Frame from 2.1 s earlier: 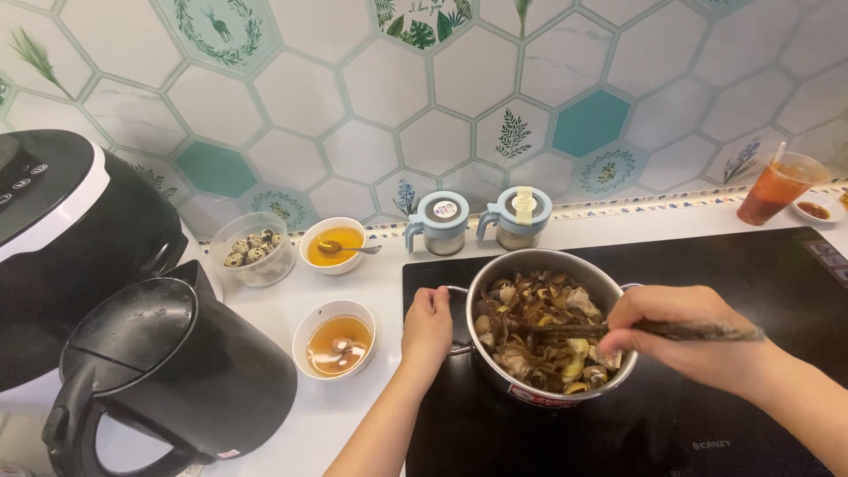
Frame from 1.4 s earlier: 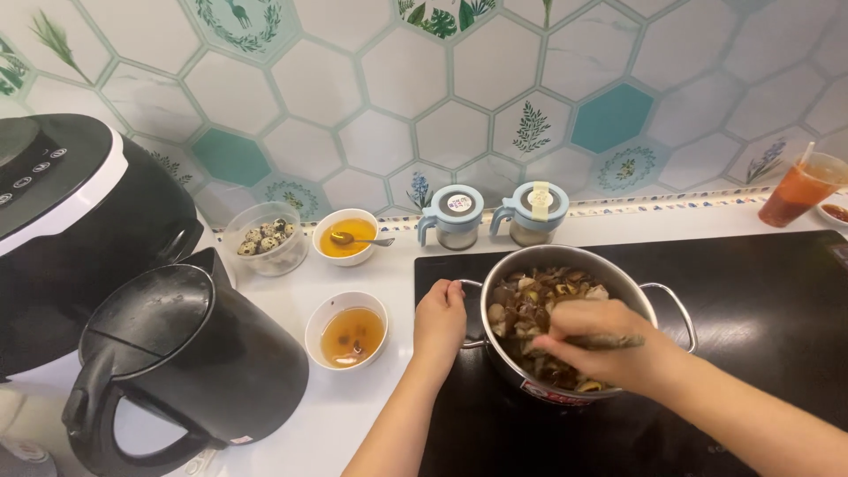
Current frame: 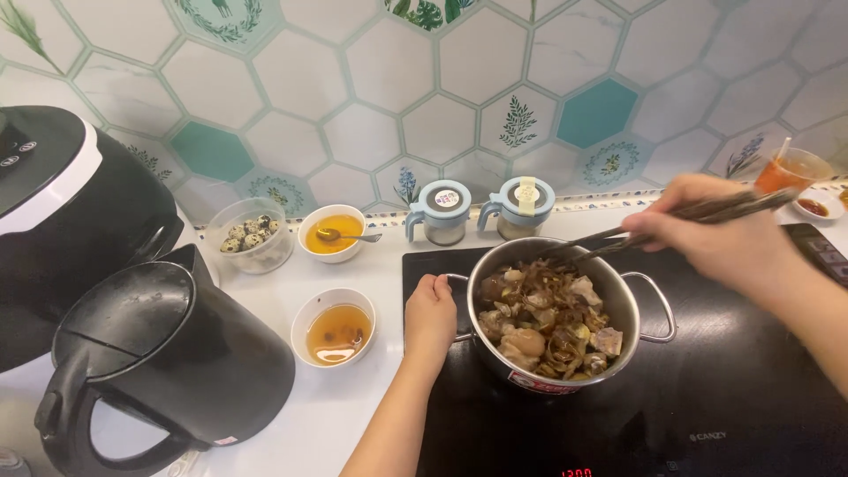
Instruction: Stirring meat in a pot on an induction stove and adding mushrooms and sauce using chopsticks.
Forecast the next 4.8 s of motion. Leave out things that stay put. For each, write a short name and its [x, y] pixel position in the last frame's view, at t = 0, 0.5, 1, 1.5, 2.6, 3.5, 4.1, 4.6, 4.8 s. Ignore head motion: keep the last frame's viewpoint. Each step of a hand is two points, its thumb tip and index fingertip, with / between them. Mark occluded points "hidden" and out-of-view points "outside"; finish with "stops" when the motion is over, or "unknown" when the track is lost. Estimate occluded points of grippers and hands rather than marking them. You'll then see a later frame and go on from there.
pair of dark wooden chopsticks: [662, 223] [702, 277] [618, 374] [658, 296] [660, 239] [675, 202] [639, 219] [615, 237] [653, 222]
right hand: [639, 218]/[646, 228] [670, 302]/[680, 287] [579, 383]/[601, 367] [604, 316]/[630, 310] [623, 221]/[645, 240] [640, 179]/[650, 206] [609, 192]/[618, 221] [587, 216]/[598, 242] [620, 186]/[624, 213]

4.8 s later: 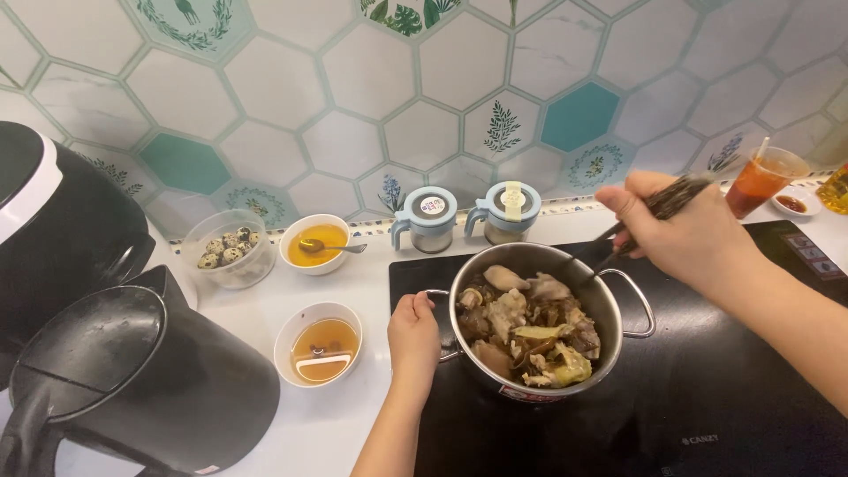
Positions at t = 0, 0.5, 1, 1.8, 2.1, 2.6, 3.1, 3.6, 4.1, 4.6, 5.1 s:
pair of dark wooden chopsticks: [633, 232] [625, 224] [594, 352] [587, 403] [620, 330] [565, 380] [626, 272] [617, 218] [646, 259] [606, 259] [576, 242]
right hand: [600, 196]/[604, 223] [599, 193]/[612, 219] [552, 378]/[572, 365] [532, 403]/[552, 390] [585, 344]/[607, 337] [516, 384]/[549, 372] [587, 283]/[614, 290] [586, 192]/[602, 219] [600, 263]/[623, 276] [562, 239]/[579, 267] [539, 241]/[561, 251]

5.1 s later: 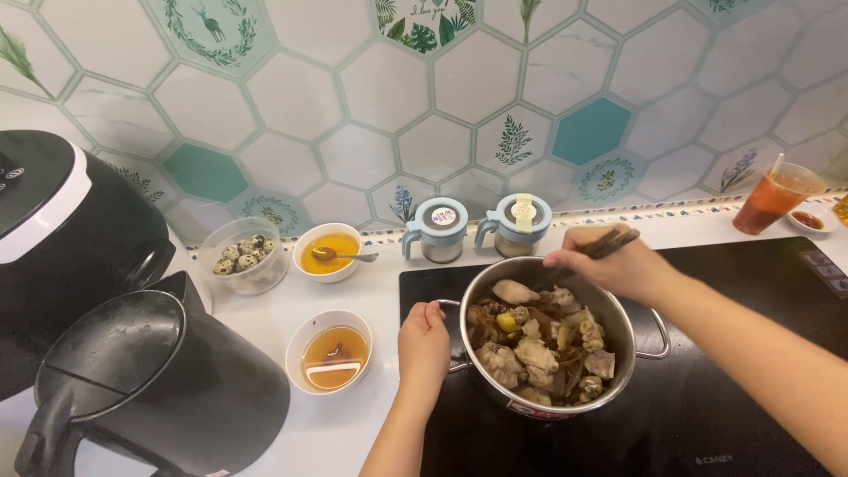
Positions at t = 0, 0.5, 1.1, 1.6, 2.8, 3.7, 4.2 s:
pair of dark wooden chopsticks: [590, 254] [643, 228] [643, 252] [640, 350] [668, 242] [628, 260] [654, 231]
right hand: [552, 252]/[574, 262] [591, 231]/[615, 246] [604, 264]/[615, 257] [616, 390]/[626, 374] [614, 216]/[649, 251] [586, 244]/[618, 268] [597, 216]/[623, 249]

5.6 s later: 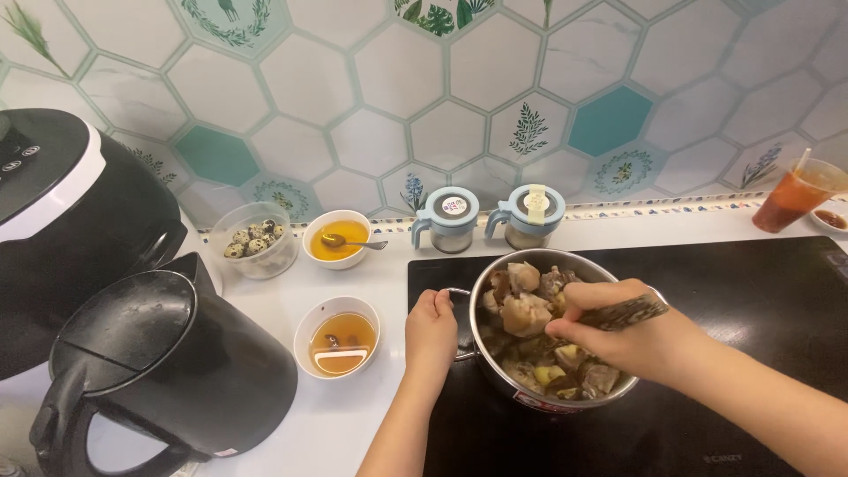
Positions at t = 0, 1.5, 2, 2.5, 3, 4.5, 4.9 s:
pair of dark wooden chopsticks: [603, 319] [663, 258] [607, 282] [582, 277] [590, 270] [692, 243] [595, 382]
right hand: [547, 335]/[575, 330] [589, 281]/[605, 296] [564, 293]/[589, 294] [544, 285]/[564, 288] [550, 273]/[567, 282] [646, 256]/[665, 248] [543, 393]/[577, 380]

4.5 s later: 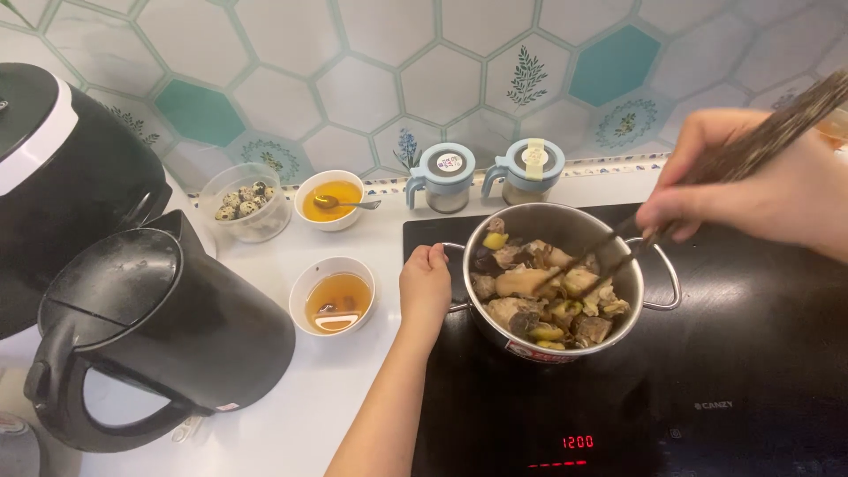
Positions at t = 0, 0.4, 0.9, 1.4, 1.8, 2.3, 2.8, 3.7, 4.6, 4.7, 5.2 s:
pair of dark wooden chopsticks: [696, 188] [590, 334] [662, 263] [618, 340] [670, 280] [639, 224] [668, 185] [678, 185] [661, 263] [598, 299] [637, 242]
right hand: [646, 204]/[667, 195] [537, 346]/[571, 332] [610, 282]/[637, 274] [571, 353]/[600, 337] [622, 297]/[657, 294] [592, 220]/[626, 236] [620, 157]/[647, 195] [624, 183]/[651, 190] [600, 290]/[611, 280] [557, 323]/[574, 319] [583, 253]/[610, 252]

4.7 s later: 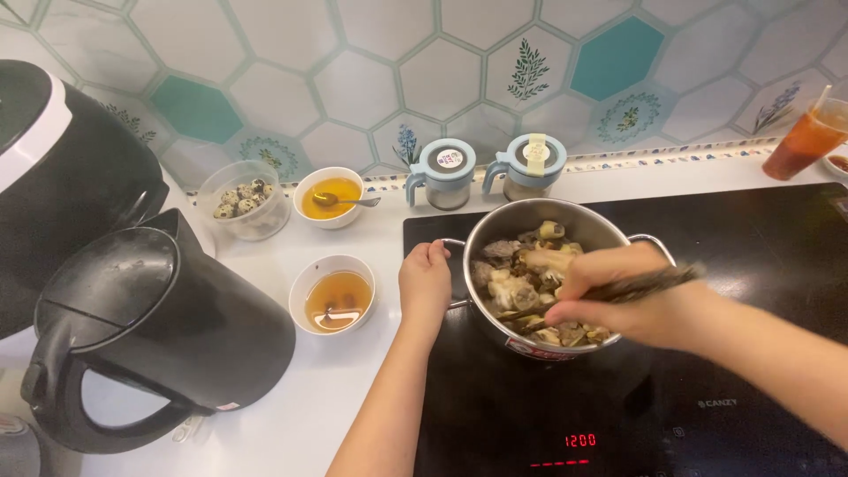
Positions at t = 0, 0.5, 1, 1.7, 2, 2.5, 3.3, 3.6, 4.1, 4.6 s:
pair of dark wooden chopsticks: [599, 295] [639, 238] [542, 291] [585, 211] [614, 215] [617, 219] [727, 208] [672, 239] [661, 247] [650, 294]
right hand: [557, 320]/[575, 315] [584, 249]/[612, 248] [495, 302]/[519, 298] [535, 218]/[553, 233] [565, 221]/[598, 232] [568, 216]/[598, 229] [687, 224]/[701, 218] [625, 279]/[643, 266] [627, 279]/[641, 276] [614, 322]/[647, 305]

